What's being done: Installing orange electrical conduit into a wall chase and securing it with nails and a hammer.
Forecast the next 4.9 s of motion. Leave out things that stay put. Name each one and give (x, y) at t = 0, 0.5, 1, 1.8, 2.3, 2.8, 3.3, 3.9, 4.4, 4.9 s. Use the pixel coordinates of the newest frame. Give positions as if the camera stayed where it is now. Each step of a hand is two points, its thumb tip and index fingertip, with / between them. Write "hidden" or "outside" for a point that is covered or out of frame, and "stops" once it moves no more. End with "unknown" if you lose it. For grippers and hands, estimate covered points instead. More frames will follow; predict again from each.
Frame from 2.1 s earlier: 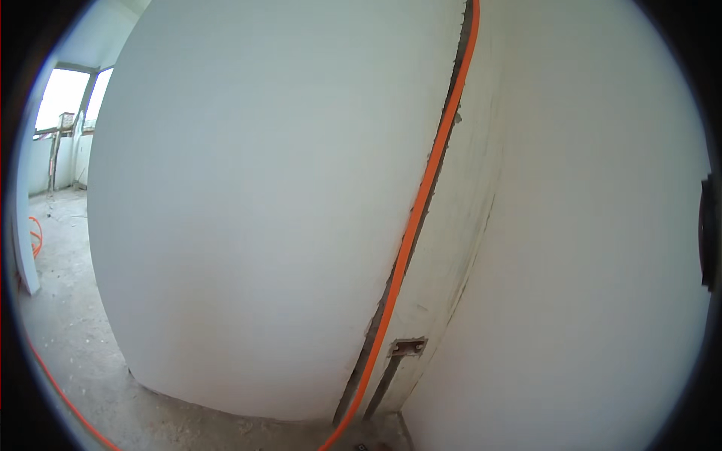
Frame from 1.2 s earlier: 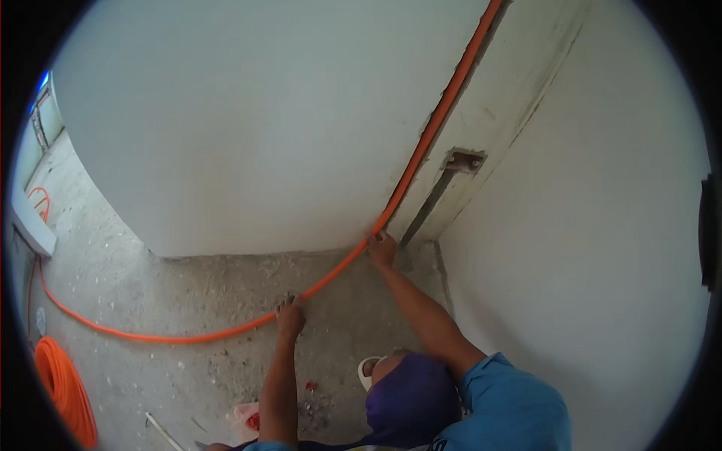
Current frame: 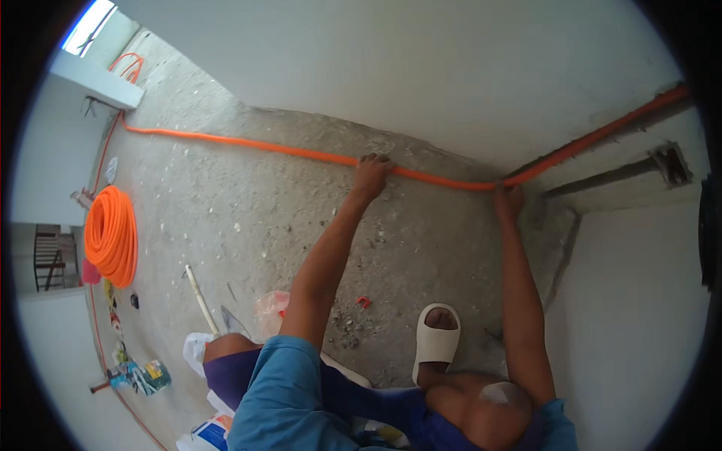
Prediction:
left hand: (373, 175)/(384, 165) (375, 172)/(384, 162) (369, 172)/(373, 164) (376, 167)/(376, 160) (392, 176)/(395, 168) (402, 176)/(406, 169) (400, 176)/(409, 168) (409, 172)/(416, 162) (408, 179)/(412, 170) (389, 167)/(391, 164)
right hand: (489, 179)/(494, 181) (488, 177)/(497, 184) (491, 178)/(497, 181) (488, 176)/(494, 180) (486, 178)/(492, 186) (483, 179)/(485, 182) (479, 191)/(478, 190) (438, 213)/(448, 197) (483, 172)/(483, 177) (491, 175)/(494, 184)

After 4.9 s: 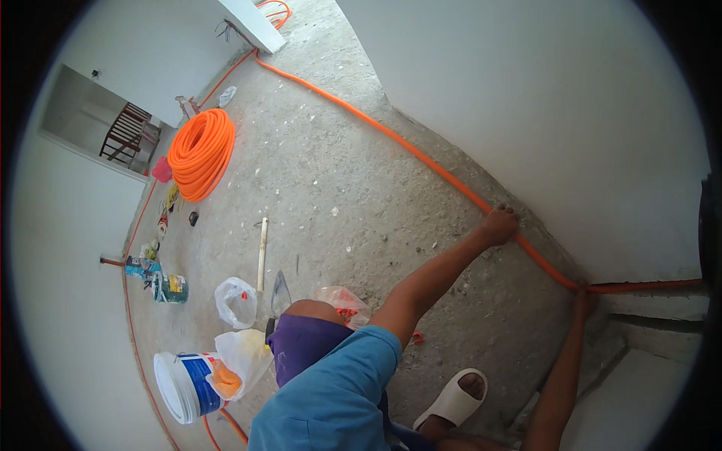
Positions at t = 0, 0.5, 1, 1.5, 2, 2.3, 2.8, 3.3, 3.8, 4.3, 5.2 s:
left hand: (504, 231)/(507, 229) (506, 238)/(510, 231) (504, 236)/(511, 232) (530, 262)/(534, 256) (544, 274)/(545, 265) (563, 283)/(563, 280) (566, 284)/(564, 279) (561, 286)/(564, 280) (561, 288)/(563, 281) (562, 283)/(563, 276) (515, 324)/(518, 318)

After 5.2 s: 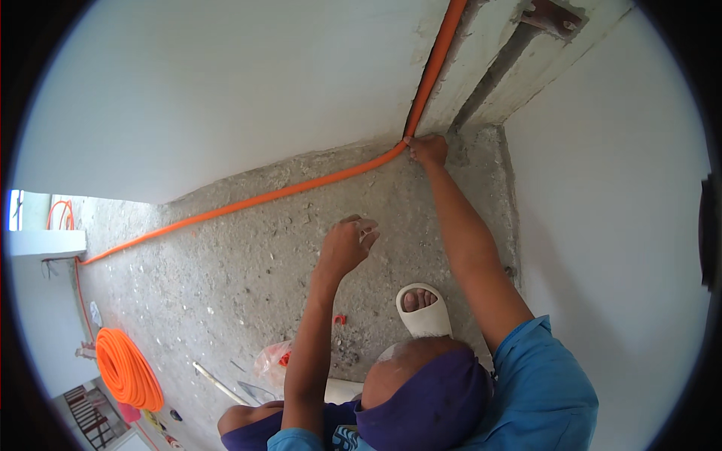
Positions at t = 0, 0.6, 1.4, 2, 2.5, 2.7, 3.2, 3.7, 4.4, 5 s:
orange corrugated conduit: (389, 156) (396, 151) (416, 143) (441, 116) (432, 111) (429, 122) (412, 136) (408, 140) (405, 136) (414, 121)
white plastic bag with orange contents: hidden (285, 442) (285, 442) (285, 442) (303, 446) outside (322, 432) (320, 437) (327, 436) (315, 436)
left hand: (373, 235)/(372, 227) (239, 289)/(240, 281) (227, 368)/(227, 365) (238, 425)/(242, 429) outside (310, 435)/(313, 441) (327, 423)/(332, 419) (316, 422)/(313, 423) (314, 418)/(315, 422) (300, 439)/(300, 434)
right hand: (405, 138)/(413, 147) (406, 135)/(417, 141) (434, 122)/(439, 128) (447, 112)/(449, 116) (444, 120)/(435, 111) (448, 115)/(439, 105) (431, 129)/(432, 126) (426, 120)/(434, 130) (424, 118)/(433, 128) (423, 110)/(433, 118)

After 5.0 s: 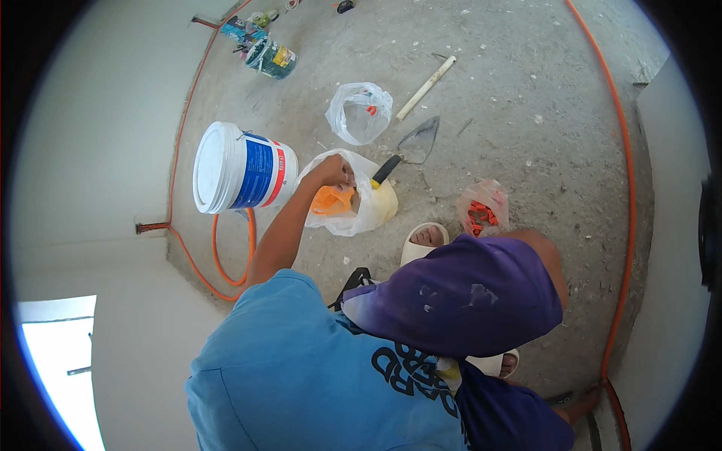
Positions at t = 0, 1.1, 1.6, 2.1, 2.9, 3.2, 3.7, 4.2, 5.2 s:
orange corrugated conduit: (605, 364) (599, 346) (601, 352) (602, 353) (602, 360) stops
white plastic bag with orange contents: (349, 196) (307, 170) hidden hidden hidden hidden hidden hidden hidden
small orange nail clip: hidden hidden (412, 79) (545, 219) (603, 349) (606, 366) (602, 357) (600, 361) (600, 365)
left hand: (344, 176)/(350, 176) (269, 211)/(271, 212) (414, 87)/(421, 76) (541, 302)/(541, 299) (602, 356)/(605, 355) (605, 367)/(607, 365) (599, 349)/(599, 344) (600, 351)/(599, 344) (600, 365)/(602, 357)
right hand: (607, 376)/(598, 381) (606, 367)/(597, 372) (605, 368)/(594, 372) (604, 365)/(593, 371) (605, 367)/(592, 371) (604, 366)/(591, 370) (603, 366)/(593, 369) (604, 359)/(604, 358) (603, 367)/(594, 370)

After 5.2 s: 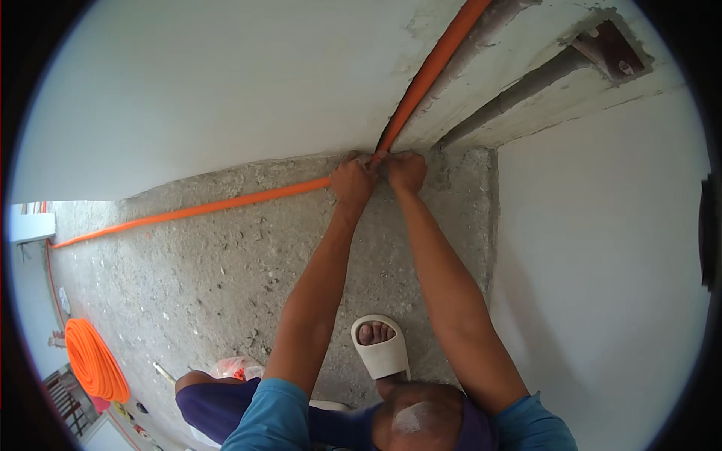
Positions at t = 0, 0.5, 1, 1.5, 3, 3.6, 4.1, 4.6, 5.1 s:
claw hammer: (435, 270) (435, 270) (435, 270) (435, 270) (435, 270) (435, 270) (434, 271) (453, 272) (456, 294)
small orange nail clip: (379, 158) (379, 158) (381, 159) (381, 159) (384, 158) (379, 163) (382, 163) (386, 162) (394, 161)
left hand: (378, 162)/(368, 162) (382, 159)/(373, 159) (381, 160)/(374, 161) (380, 162)/(375, 162) (389, 161)/(383, 157) (383, 160)/(381, 154) (393, 155)/(385, 158) (394, 155)/(387, 157) (398, 155)/(393, 157)
right hand: (382, 151)/(392, 161) (411, 173)/(407, 166) (397, 170)/(391, 163) (400, 164)/(391, 154) (393, 155)/(389, 150) (389, 159)/(386, 155) (418, 236)/(412, 234) (443, 257)/(446, 259) (486, 324)/(502, 315)

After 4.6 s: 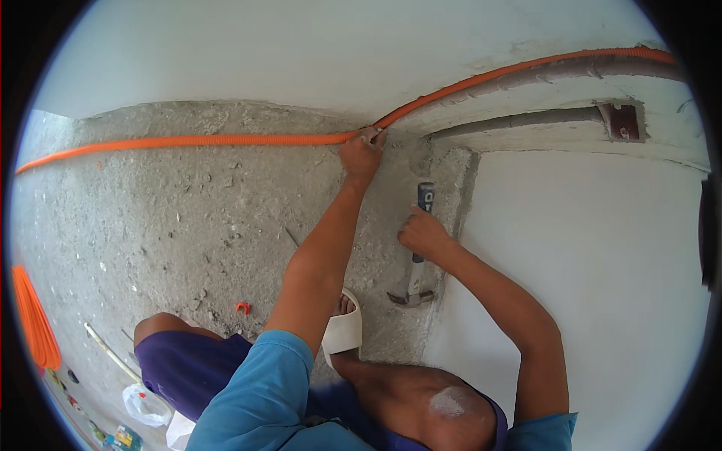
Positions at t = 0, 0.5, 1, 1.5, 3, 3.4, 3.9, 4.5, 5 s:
claw hammer: (419, 254) (421, 275) (437, 214) (409, 222) (444, 178) (428, 181) (443, 182) (413, 182) (425, 183)
right hand: (410, 239)/(412, 241) (450, 305)/(464, 300) (430, 252)/(439, 246) (402, 250)/(413, 237) (422, 207)/(426, 197) (411, 209)/(422, 199) (417, 205)/(427, 198) (416, 200)/(424, 199) (417, 209)/(426, 206)

